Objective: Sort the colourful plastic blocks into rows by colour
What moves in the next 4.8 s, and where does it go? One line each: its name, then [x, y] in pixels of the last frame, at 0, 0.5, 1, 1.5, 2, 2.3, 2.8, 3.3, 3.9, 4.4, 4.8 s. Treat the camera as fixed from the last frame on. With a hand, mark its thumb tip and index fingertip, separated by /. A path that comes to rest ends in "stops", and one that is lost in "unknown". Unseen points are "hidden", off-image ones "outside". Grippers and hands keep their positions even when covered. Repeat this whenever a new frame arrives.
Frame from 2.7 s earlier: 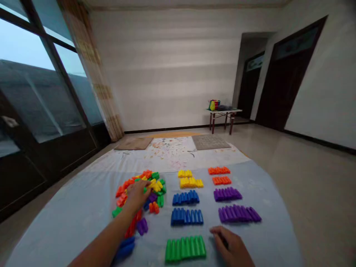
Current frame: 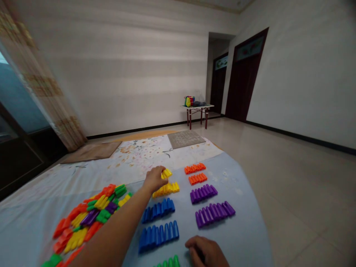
yellow plastic block: [164, 175] [168, 176] [156, 181] stops
yellow plastic block: [125, 200] [125, 200] [125, 200] [125, 200] [125, 200] [120, 211] [113, 236] [115, 261] outside [127, 225] [151, 178]
left hand: [166, 181]/[165, 171] [172, 177]/[170, 172] [144, 169]/[146, 172] [116, 210]/[121, 198] [122, 211]/[129, 196] [115, 219]/[120, 203] [111, 245]/[112, 224] [118, 263]/[117, 256] outside/[130, 250] [129, 233]/[127, 220] [151, 183]/[149, 175]

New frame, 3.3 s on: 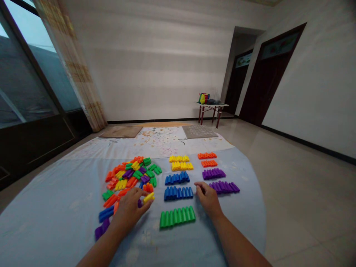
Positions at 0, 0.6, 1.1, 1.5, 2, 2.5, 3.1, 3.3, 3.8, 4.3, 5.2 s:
yellow plastic block: [149, 198] [153, 207] [156, 180] [171, 154] stops
yellow plastic block: [136, 166] [136, 166] [136, 166] [136, 166] [136, 166] [136, 166] [136, 166] [136, 166] [136, 166] [136, 166] [133, 183]
left hand: [152, 199]/[148, 197] [147, 218]/[156, 197] [157, 185]/[154, 178] [171, 158]/[168, 153] [173, 160]/[171, 154] [157, 157]/[155, 157] [172, 155]/[169, 154] [172, 155]/[169, 155] [168, 153]/[166, 153] [132, 164]/[133, 163] [134, 181]/[134, 172]

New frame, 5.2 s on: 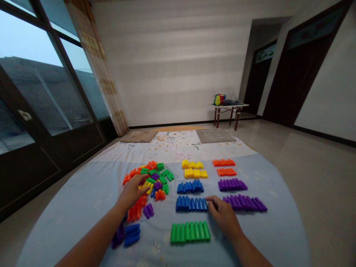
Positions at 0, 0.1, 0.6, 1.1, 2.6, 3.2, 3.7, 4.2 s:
yellow plastic block: [147, 187] [149, 189] [148, 188] [176, 168] [192, 169] [189, 170] stops
left hand: [148, 186]/[148, 176] [147, 187]/[148, 175] [147, 192]/[149, 185] [180, 171]/[175, 166] [196, 174]/[195, 166] [196, 182]/[198, 178] [196, 187]/[197, 184] [174, 173]/[173, 172]

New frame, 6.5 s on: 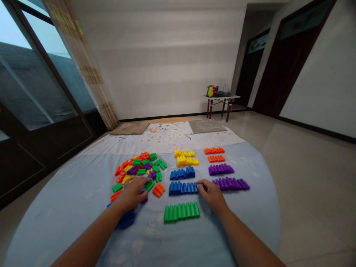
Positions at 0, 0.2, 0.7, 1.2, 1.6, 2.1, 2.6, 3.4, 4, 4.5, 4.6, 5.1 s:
green plastic block: [150, 185] [150, 186] [162, 210] [163, 215] [165, 214] [168, 211] stops
left hand: [147, 190]/[151, 180] [148, 190]/[154, 180] [160, 216]/[162, 202] [161, 225]/[163, 207] [167, 225]/[167, 207] [172, 219]/[170, 203] [172, 221]/[170, 199] [155, 183]/[155, 180] [127, 192]/[128, 186] [128, 183]/[131, 180] [120, 183]/[126, 182] [130, 193]/[132, 188]
right hand: [200, 187]/[196, 186] [201, 187]/[196, 185] [201, 187]/[196, 185] [204, 184]/[199, 182] [204, 184]/[199, 181] [200, 193]/[204, 200] [200, 193]/[205, 200] [203, 183]/[203, 190] [201, 186]/[203, 192] stops

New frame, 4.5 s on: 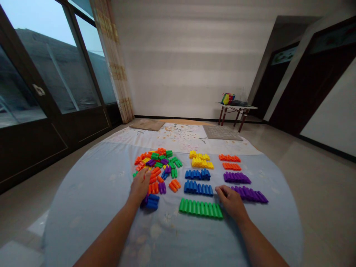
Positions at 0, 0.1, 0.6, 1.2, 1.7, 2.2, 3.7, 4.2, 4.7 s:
orange plastic block: [154, 188] [154, 188] [154, 188] [154, 188] [154, 188] [154, 188] [234, 156] [229, 160] [231, 157]
left hand: [148, 172]/[150, 170] [142, 170]/[144, 171] [150, 181]/[150, 177] [156, 179]/[151, 180] [164, 171]/[161, 176] [134, 176]/[137, 176] unknown
right hand: [217, 188]/[217, 195] [216, 188]/[217, 195] [216, 188]/[217, 195] [217, 187]/[217, 194] [217, 187]/[216, 195] [200, 183]/[199, 185] [239, 165]/[234, 161] [233, 167]/[230, 166] [233, 164]/[228, 163]

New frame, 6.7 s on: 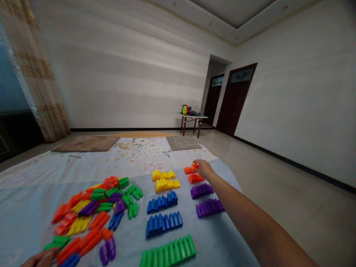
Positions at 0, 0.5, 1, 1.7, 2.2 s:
orange plastic block: [195, 165] [187, 170] [186, 171] [183, 175] [183, 175]
orange plastic block: [90, 242] [90, 242] [90, 242] [87, 249] [94, 253]
right hand: [198, 169]/[192, 163] [191, 173]/[187, 166] [179, 173]/[173, 170] [89, 257]/[83, 244] [84, 265]/[95, 248]

